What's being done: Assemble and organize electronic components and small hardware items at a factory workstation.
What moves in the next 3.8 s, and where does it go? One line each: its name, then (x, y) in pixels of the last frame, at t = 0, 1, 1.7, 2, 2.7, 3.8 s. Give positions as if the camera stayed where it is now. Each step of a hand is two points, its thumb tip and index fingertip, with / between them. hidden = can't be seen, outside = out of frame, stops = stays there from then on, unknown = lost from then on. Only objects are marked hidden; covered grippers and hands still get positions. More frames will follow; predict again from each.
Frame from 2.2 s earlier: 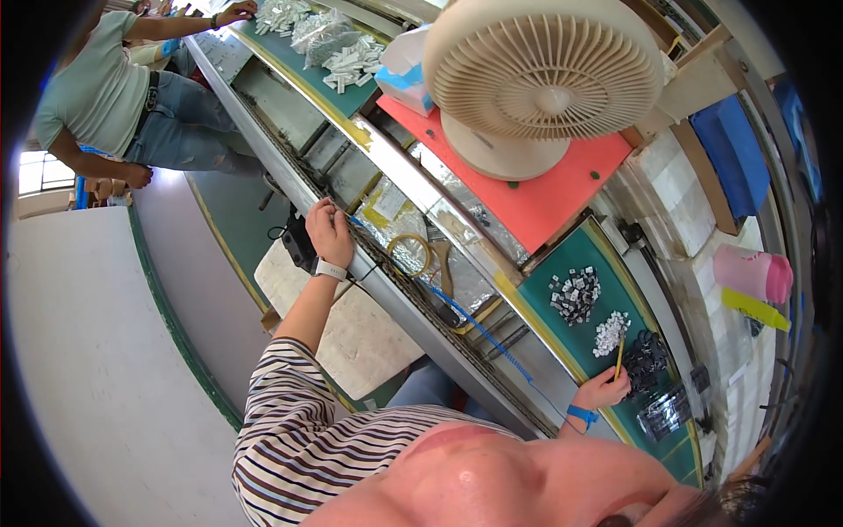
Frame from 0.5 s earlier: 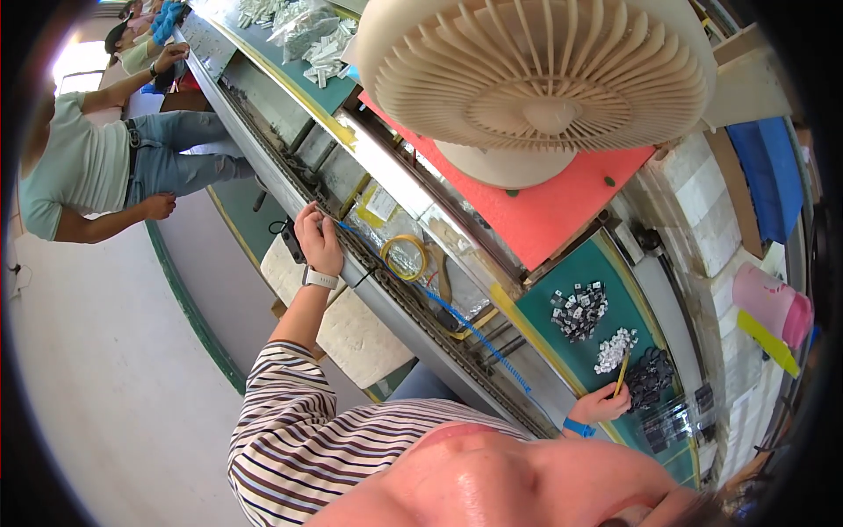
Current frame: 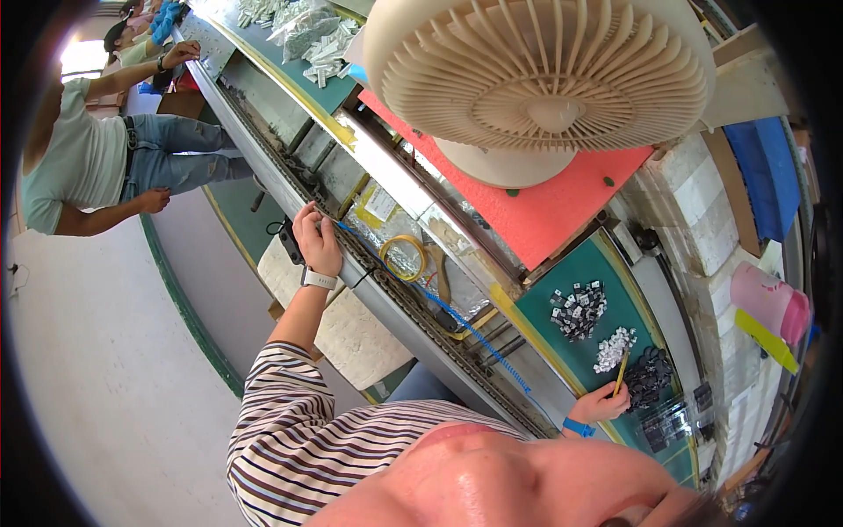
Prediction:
yellow utility knife: (620, 374) (619, 366) (613, 358) (612, 358) (613, 353) (617, 371)
right hand: (617, 383)/(625, 381) (615, 374)/(623, 375) (609, 371)/(616, 367) (608, 371)/(616, 366) (608, 364)/(617, 360) (605, 391)/(603, 383)

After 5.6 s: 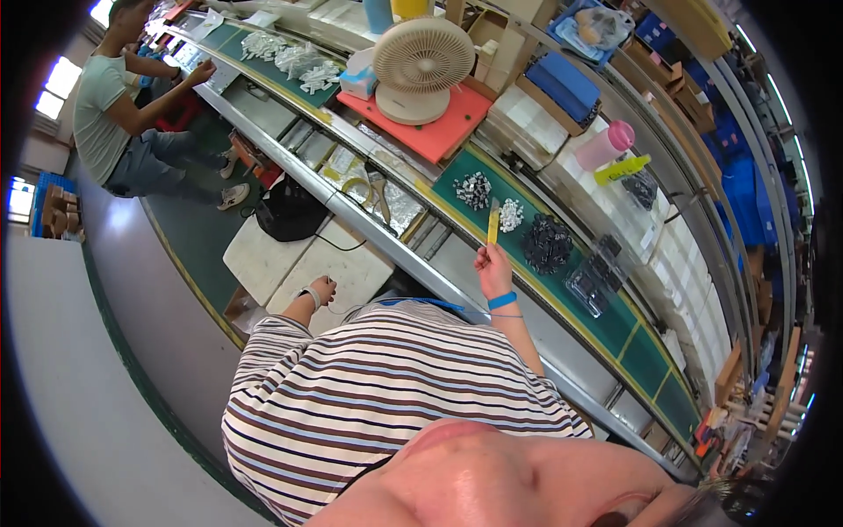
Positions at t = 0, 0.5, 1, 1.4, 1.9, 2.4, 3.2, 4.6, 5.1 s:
yellow utility knife: (494, 225) (503, 225) (502, 224) (498, 224) (496, 220) (489, 207) (481, 208) (451, 224) (393, 248)
left hand: (335, 283)/(334, 287) (334, 284)/(333, 287) (335, 284)/(334, 286) (335, 284)/(334, 288) (335, 282)/(335, 286) (335, 288)/(336, 292) (333, 277)/(334, 280) (334, 287)/(334, 291) (337, 323)/(339, 329)
right hand: (492, 243)/(486, 243) (500, 241)/(496, 240) (499, 241)/(495, 240) (496, 238)/(493, 241) (496, 234)/(492, 236) (484, 225)/(481, 225) (483, 227)/(478, 227) (457, 243)/(454, 244) (402, 264)/(399, 265)

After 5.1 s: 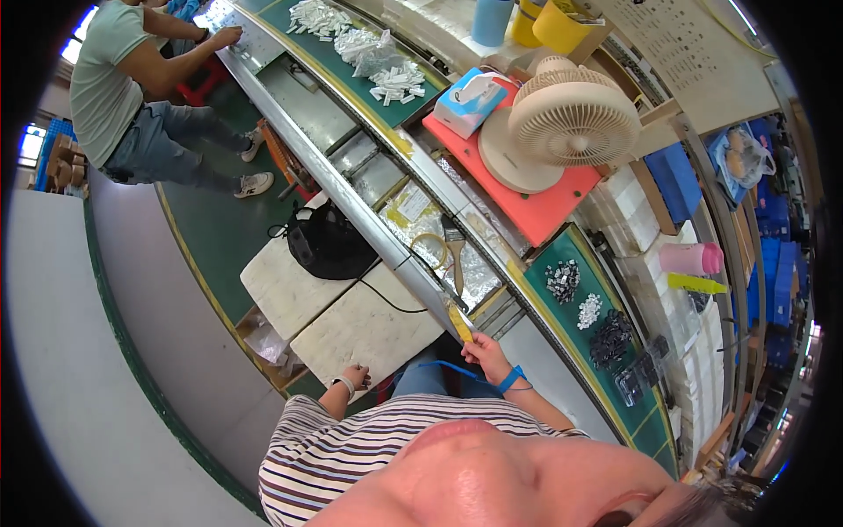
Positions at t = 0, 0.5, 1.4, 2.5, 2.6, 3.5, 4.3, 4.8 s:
yellow utility knife: (458, 321) (461, 324) (563, 324) (575, 255) (574, 253) (582, 257) stops
left hand: (368, 367)/(369, 372) (372, 357)/(372, 362) (408, 343)/(404, 347) (386, 354)/(385, 356) (380, 354)/(378, 356) (382, 352)/(380, 353) (456, 317)/(453, 312) (487, 307)/(488, 301)
right hand: (467, 343)/(463, 343) (468, 343)/(465, 343) (550, 345)/(545, 346) (578, 269)/(580, 263) (578, 269)/(577, 264) (578, 278)/(580, 268) (491, 416)/(489, 414) (502, 400)/(504, 397)

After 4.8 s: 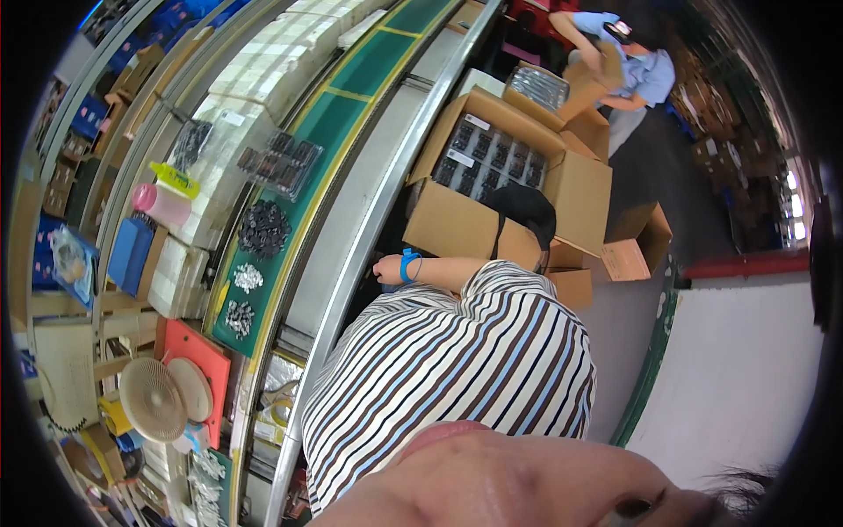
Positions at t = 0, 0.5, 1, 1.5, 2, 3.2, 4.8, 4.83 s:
left hand: (314, 326)/(310, 325) (336, 380)/(338, 381) (398, 377)/(402, 383) (359, 379)/(362, 379) (327, 367)/(318, 362) (325, 385)/(320, 384) (351, 342)/(346, 336) (355, 337)/(352, 330)
right hand: (379, 281)/(379, 277) (359, 289)/(356, 285) (335, 297)/(331, 298) (349, 292)/(350, 293) (397, 271)/(402, 270) (369, 281)/(368, 278) (378, 281)/(378, 274) (377, 283)/(376, 276)

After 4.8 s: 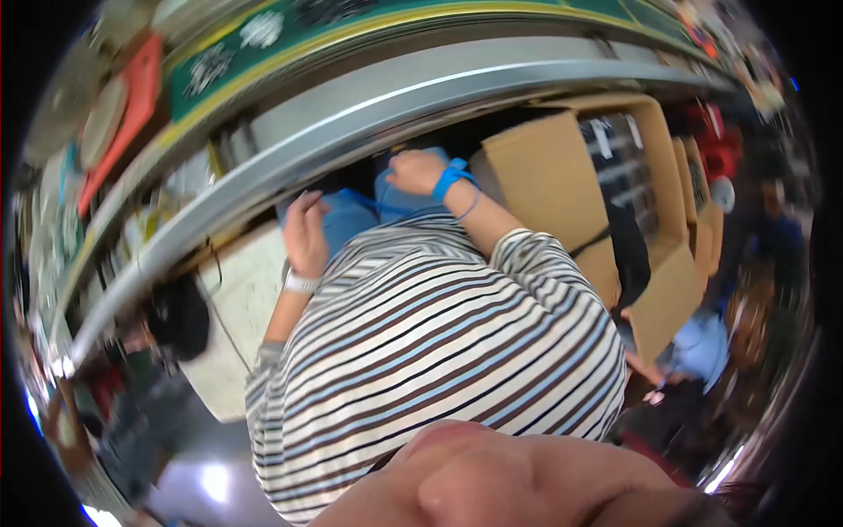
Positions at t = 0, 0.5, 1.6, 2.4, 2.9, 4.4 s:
left hand: (307, 213)/(310, 201) (370, 183)/(380, 184) (395, 157)/(407, 164) (398, 157)/(409, 162) (401, 157)/(411, 161) (286, 182)/(288, 147)
right hand: (389, 180)/(394, 173) (390, 159)/(388, 150) (396, 151)/(399, 148) (396, 153)/(403, 150) (395, 152)/(403, 151) (698, 463)/(661, 471)

